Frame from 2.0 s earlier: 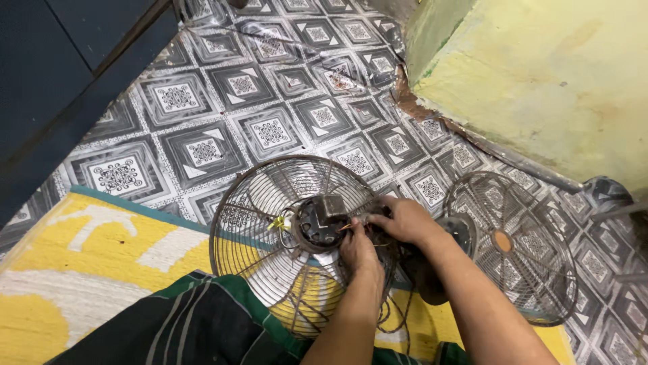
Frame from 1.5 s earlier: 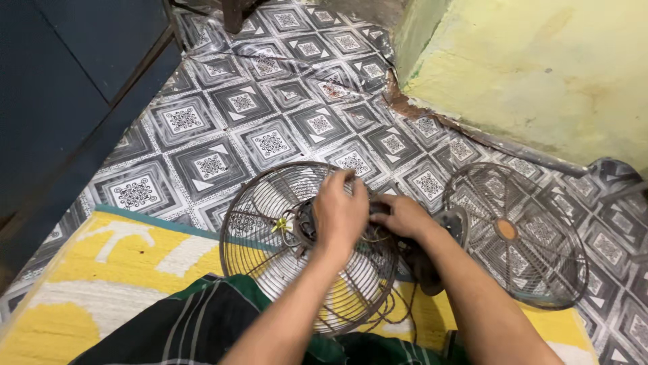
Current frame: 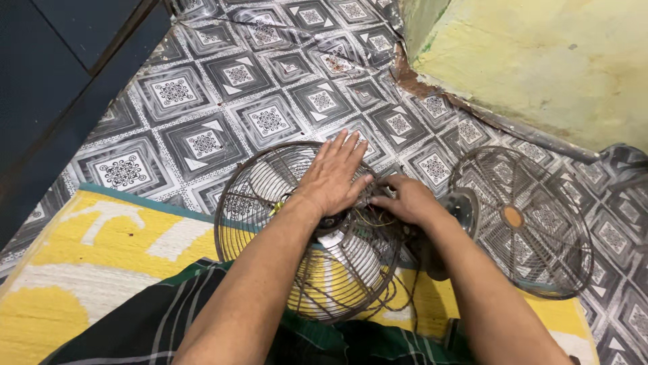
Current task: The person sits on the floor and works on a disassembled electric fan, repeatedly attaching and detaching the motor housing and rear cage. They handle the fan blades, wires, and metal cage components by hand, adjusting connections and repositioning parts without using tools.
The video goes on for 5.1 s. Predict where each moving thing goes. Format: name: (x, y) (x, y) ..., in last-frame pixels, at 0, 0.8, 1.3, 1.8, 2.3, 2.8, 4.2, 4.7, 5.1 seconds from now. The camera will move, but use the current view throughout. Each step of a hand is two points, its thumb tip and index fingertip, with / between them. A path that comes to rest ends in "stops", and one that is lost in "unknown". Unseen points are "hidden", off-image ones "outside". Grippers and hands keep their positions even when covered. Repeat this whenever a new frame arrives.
fan head with motor, blades and rear wire cage: (309, 231) (305, 229) (308, 229) (305, 234) (308, 232) (311, 232) (313, 235) (316, 234) (323, 232)
left hand: (371, 175)/(365, 140) (369, 174)/(359, 146) (369, 177)/(360, 150) (369, 179)/(359, 152) (372, 181)/(360, 152) (371, 181)/(359, 154) (369, 182)/(356, 143) stops
right hand: (373, 198)/(383, 186) (372, 235)/(383, 234) (370, 199)/(382, 191) (365, 199)/(379, 192) (371, 199)/(385, 192) (368, 199)/(374, 190) (368, 198)/(377, 186) (371, 198)/(379, 188) (388, 198)/(415, 180)

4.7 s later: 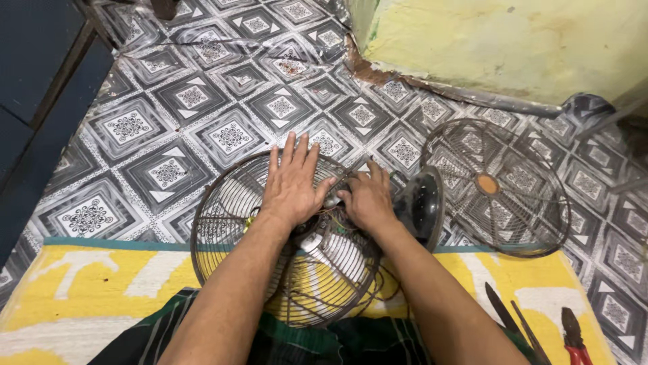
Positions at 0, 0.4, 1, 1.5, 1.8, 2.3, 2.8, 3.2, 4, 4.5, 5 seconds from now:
fan head with motor, blades and rear wire cage: (288, 239) (295, 236) (314, 225) (321, 226) (323, 226) (324, 226) (313, 226) stops
black fan stand with round base: (418, 206) (418, 206) (414, 176) (411, 168) (412, 168) (415, 167) (431, 171) stops
left hand: (334, 176)/(315, 142) (333, 172)/(315, 144) (331, 176)/(321, 164) (331, 180)/(321, 167) (332, 182)/(322, 169) (331, 181)/(317, 168) (330, 176)/(314, 133) (283, 181)/(251, 131) (253, 193)/(191, 142) (289, 215)/(252, 157) (286, 212)/(250, 157)
right hand: (341, 191)/(348, 180) (357, 189)/(381, 165) (416, 174)/(439, 162) (423, 165)/(428, 165) (422, 153)/(424, 158) (421, 151)/(421, 157) (423, 150)/(452, 127) (556, 167)/(589, 155) (442, 232)/(443, 224) (431, 224)/(432, 222) (457, 218)/(456, 205)

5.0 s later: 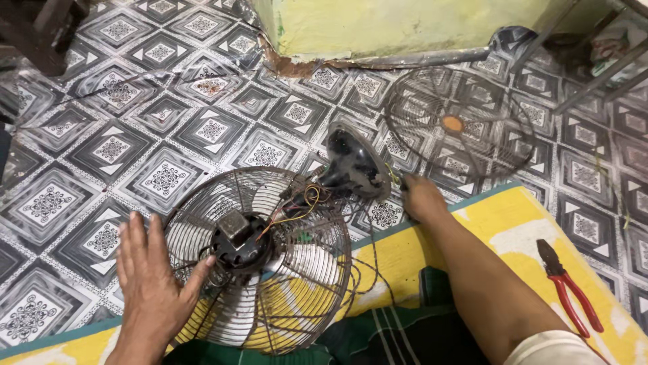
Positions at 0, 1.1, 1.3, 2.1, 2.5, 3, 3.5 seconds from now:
fan head with motor, blades and rear wire cage: (255, 260) (249, 263) (251, 265) (243, 268) (244, 268) (249, 269) (252, 268)
black fan stand with round base: (351, 166) (348, 171) (344, 171) (334, 173) (338, 164) (344, 166) (345, 164)
left hand: (210, 258)/(153, 215) (249, 211)/(231, 191) (252, 212)/(231, 191) (317, 274)/(307, 233) (315, 273)/(312, 230) (238, 211)/(201, 191) (243, 211)/(209, 195)
right hand: (410, 194)/(406, 181) (357, 144)/(363, 143) (350, 154)/(353, 143) (331, 177)/(329, 162) (324, 182)/(319, 166) (310, 186)/(309, 168) (311, 187)/(307, 169)

